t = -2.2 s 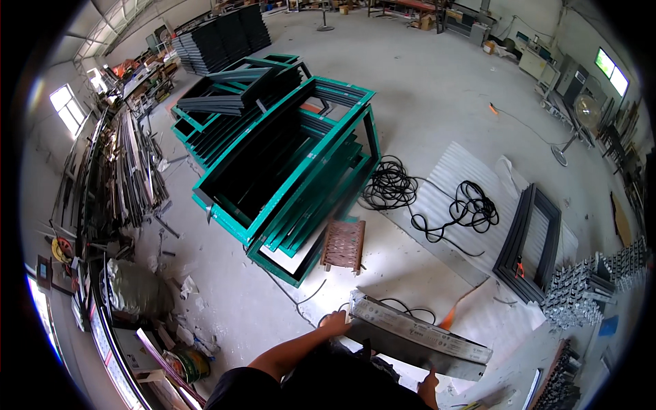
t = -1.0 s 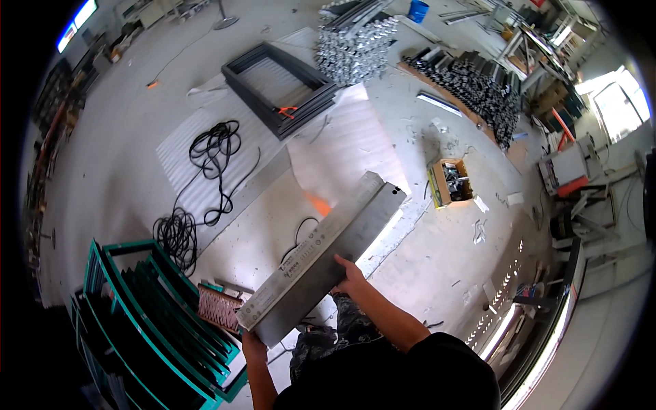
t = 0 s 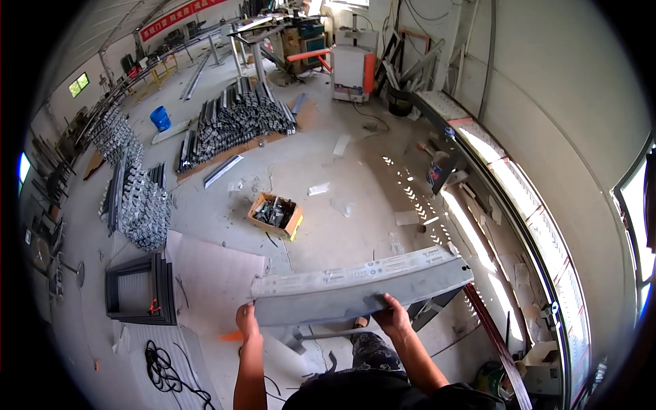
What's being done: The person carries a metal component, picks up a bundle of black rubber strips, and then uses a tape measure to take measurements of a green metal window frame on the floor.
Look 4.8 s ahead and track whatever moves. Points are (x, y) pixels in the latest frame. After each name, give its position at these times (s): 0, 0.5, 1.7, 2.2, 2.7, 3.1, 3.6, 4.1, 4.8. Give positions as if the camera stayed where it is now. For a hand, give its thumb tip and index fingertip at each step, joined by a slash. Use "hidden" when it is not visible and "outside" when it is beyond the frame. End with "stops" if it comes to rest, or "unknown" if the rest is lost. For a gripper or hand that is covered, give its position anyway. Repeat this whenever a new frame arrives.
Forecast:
long gray metal component with white printed film: (361, 288) (410, 209) (395, 97) (386, 99) (388, 104) (386, 101) (380, 105) (402, 114) hidden
left hand: (250, 306)/(251, 303) (320, 206)/(312, 208) (372, 89)/(375, 94) (366, 87)/(370, 95) (369, 90)/(370, 102) (377, 100)/(375, 112) (383, 112)/(379, 126) (399, 141)/(392, 144) (406, 185)/(402, 182)
right hand: (387, 297)/(376, 296) (426, 226)/(423, 225) (420, 113)/(416, 114) (402, 113)/(400, 113) (399, 113)/(395, 116) (401, 116)/(399, 118) (392, 168)/(390, 170) (361, 174)/(356, 177) (323, 196)/(318, 196)

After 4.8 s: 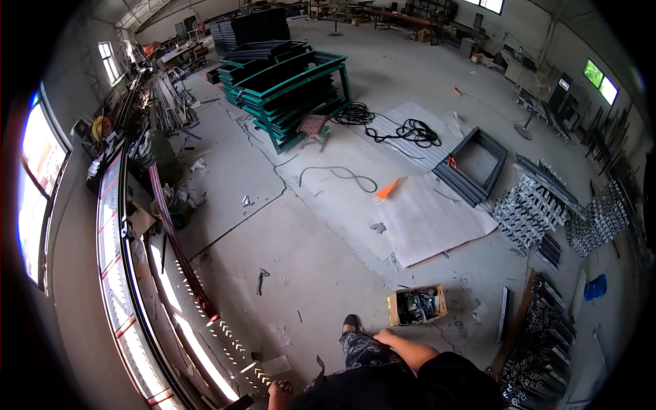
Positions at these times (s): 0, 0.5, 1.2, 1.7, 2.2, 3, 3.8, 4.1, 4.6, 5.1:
bundle of black rubber strips: (417, 132) (417, 132) (417, 132) (417, 132) (417, 132) (417, 132) (414, 138) (405, 131) (385, 113) (381, 91)
left hand: (277, 379)/(282, 381) (290, 281)/(293, 283) (291, 158)/(293, 160) (293, 154)/(291, 153) (333, 109)/(331, 111) (375, 105)/(370, 106) (381, 112)/(373, 113) (378, 114)/(370, 114) (379, 114)/(371, 115) (368, 110)/(362, 113)
right hand: (372, 336)/(378, 337) (376, 278)/(376, 281) (365, 211)/(367, 218) (373, 129)/(372, 133) (392, 135)/(392, 138) (414, 127)/(415, 131) (401, 141)/(407, 143) (391, 130)/(391, 131) (388, 112)/(385, 114) (388, 93)/(388, 93)

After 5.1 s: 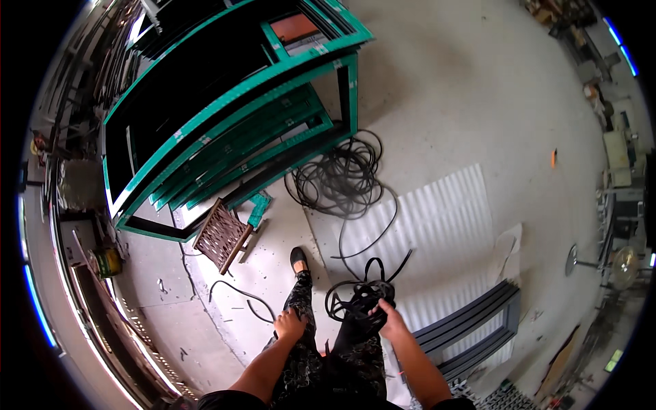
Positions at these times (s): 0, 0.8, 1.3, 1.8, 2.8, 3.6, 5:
bundle of black rubber strips: (361, 302) (508, 44) (445, 221) (443, 130) hidden hidden hidden
left hand: (304, 317)/(291, 312) (256, 308)/(257, 307) (266, 292)/(269, 291) (267, 323)/(273, 323) (245, 355)/(248, 353) (111, 280)/(116, 279) (68, 184)/(68, 186)
right hand: (383, 299)/(379, 305) (552, 76)/(545, 85) (464, 172)/(464, 177) (477, 105)/(473, 109) (192, 258)/(197, 258) (120, 204)/(123, 206) (106, 149)/(108, 151)

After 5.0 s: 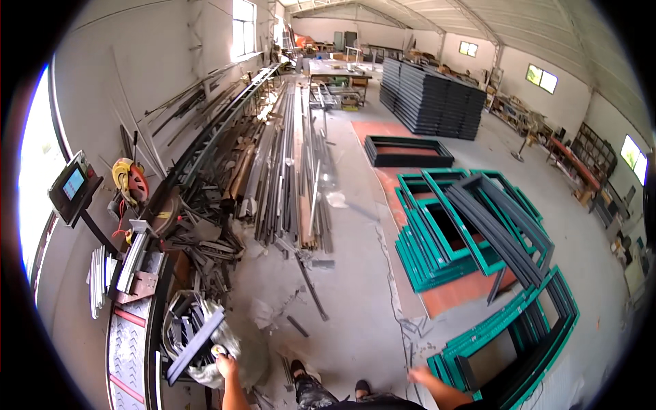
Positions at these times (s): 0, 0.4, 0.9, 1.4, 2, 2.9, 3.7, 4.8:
tape measure: (219, 352) hidden hidden hidden hidden outside outside outside
left hand: (229, 357)/(222, 357) (230, 345)/(224, 346) (233, 354)/(223, 354) (231, 360)/(222, 350) (237, 341)/(224, 329) outside/(454, 409) (456, 321)/(454, 321) (477, 379)/(472, 379)
right hand: (408, 371)/(408, 374) (393, 387)/(395, 395) (347, 375)/(348, 377) (357, 385)/(359, 388) (368, 385)/(367, 385) outside outside outside

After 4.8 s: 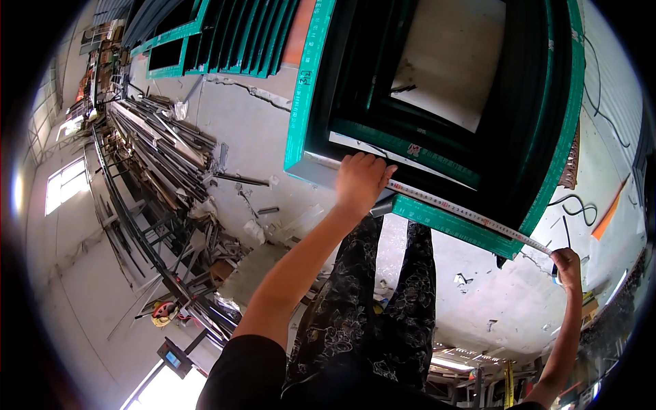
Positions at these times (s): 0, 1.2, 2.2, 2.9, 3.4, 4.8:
tape measure: (558, 269) (552, 265) (545, 260) stops
left hand: (391, 164)/(378, 173) (382, 164)/(373, 171) (367, 157)/(357, 162) (366, 156)/(355, 163) stops
right hand: (554, 255)/(555, 258) (551, 253)/(552, 256) (538, 250)/(543, 252) stops

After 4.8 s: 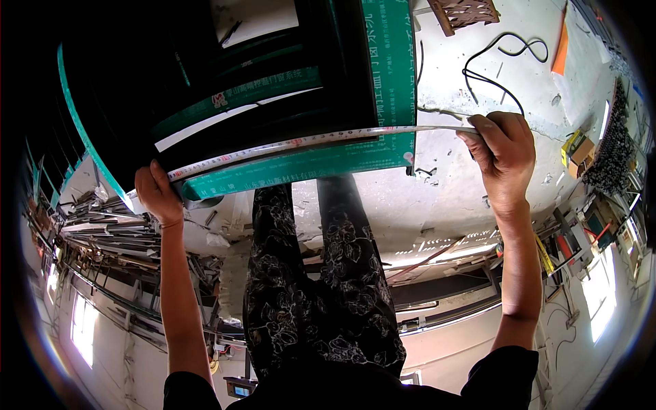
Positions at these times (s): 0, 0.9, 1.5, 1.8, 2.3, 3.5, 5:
tape measure: (478, 143) (477, 143) (478, 147) (481, 190) (466, 188) (466, 190) (448, 147)
left hand: (155, 163)/(159, 176) (155, 161)/(160, 175) (157, 159)/(162, 173) (176, 188)/(160, 179) (212, 182)/(210, 168) (249, 235)/(241, 231) (191, 150)/(186, 170)
right hand: (461, 134)/(476, 122) (460, 133)/(475, 122) (462, 136)/(475, 126) (465, 168)/(468, 173) (462, 160)/(452, 165) (459, 157)/(466, 160) (457, 130)/(465, 134)

